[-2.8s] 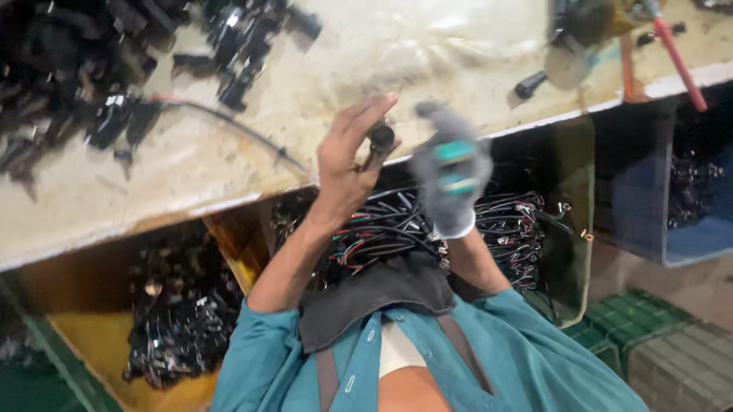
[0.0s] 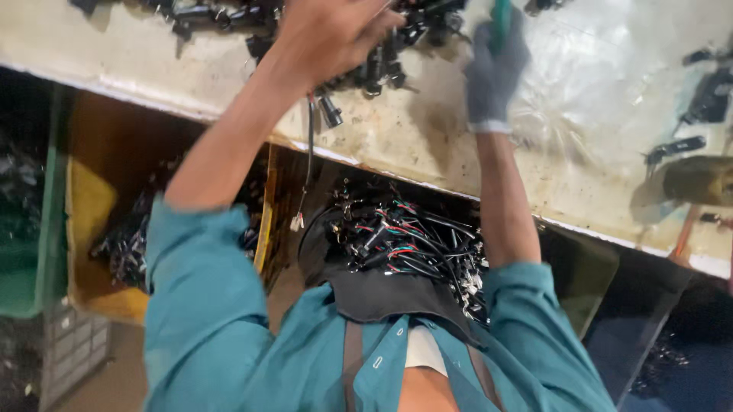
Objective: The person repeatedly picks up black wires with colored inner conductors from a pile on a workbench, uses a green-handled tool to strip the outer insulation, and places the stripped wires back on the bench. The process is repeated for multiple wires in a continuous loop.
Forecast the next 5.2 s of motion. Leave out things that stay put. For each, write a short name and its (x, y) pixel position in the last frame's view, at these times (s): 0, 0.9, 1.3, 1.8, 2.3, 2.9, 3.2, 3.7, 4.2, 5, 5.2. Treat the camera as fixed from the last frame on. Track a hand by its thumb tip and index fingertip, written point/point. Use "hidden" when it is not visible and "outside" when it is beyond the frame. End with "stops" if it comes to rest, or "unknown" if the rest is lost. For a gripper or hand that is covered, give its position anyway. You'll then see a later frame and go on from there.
green-handled pliers: (500, 23) (577, 185) (569, 29) (569, 29) (569, 29) (569, 29) (569, 29) (569, 29) (569, 29) (569, 29) hidden
black wire with colored conductors: (312, 137) (434, 230) (429, 216) (433, 230) hidden hidden hidden hidden hidden hidden hidden
bundle of black wires with white connectors: (407, 240) (407, 240) (407, 240) (407, 240) (407, 240) (433, 262) (437, 257) (455, 257) (449, 240) (347, 216) (243, 207)
left hand: (373, 38)/(364, 6) (436, 236)/(442, 228) (450, 226)/(454, 217) (405, 293)/(420, 260) (410, 289)/(443, 240) (404, 268)/(423, 231) (404, 255)/(437, 227) (430, 239)/(463, 194) (421, 226)/(444, 190) (363, 208)/(351, 181) (296, 193)/(272, 176)
right hand: (482, 23)/(485, 14) (562, 191)/(561, 172) (511, 177)/(545, 148) (438, 292)/(438, 279) (438, 201)/(444, 187) (434, 194)/(437, 178) (448, 247)/(454, 248) (451, 257)/(470, 243) (415, 226)/(414, 226) (371, 224)/(353, 218) (304, 209)/(289, 198)

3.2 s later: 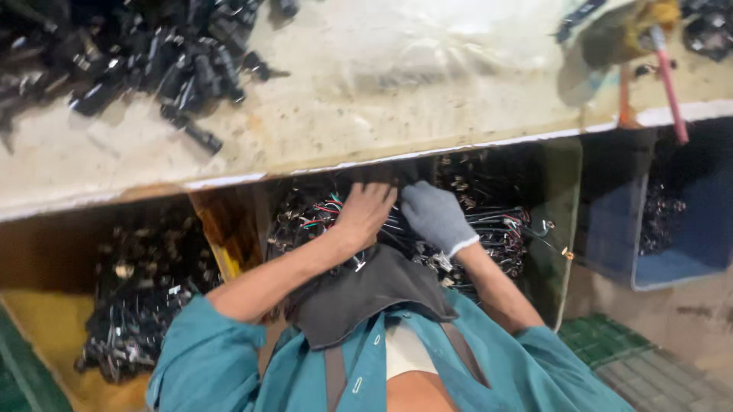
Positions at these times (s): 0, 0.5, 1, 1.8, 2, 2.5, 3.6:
bundle of black wires with white connectors: (384, 225) (404, 221) (401, 202) (230, 253) (113, 299) (137, 346) hidden
left hand: (369, 229)/(388, 189) (388, 202)/(402, 145) (373, 194)/(382, 149) (298, 207)/(274, 185) (225, 222)/(192, 217) (210, 272)/(189, 264) (511, 230)/(529, 192)
right hand: (402, 205)/(410, 203) (403, 217)/(413, 196) (367, 197)/(369, 196) (303, 223)/(285, 225) (229, 239)/(212, 234) (254, 264)/(244, 268) (503, 275)/(498, 285)

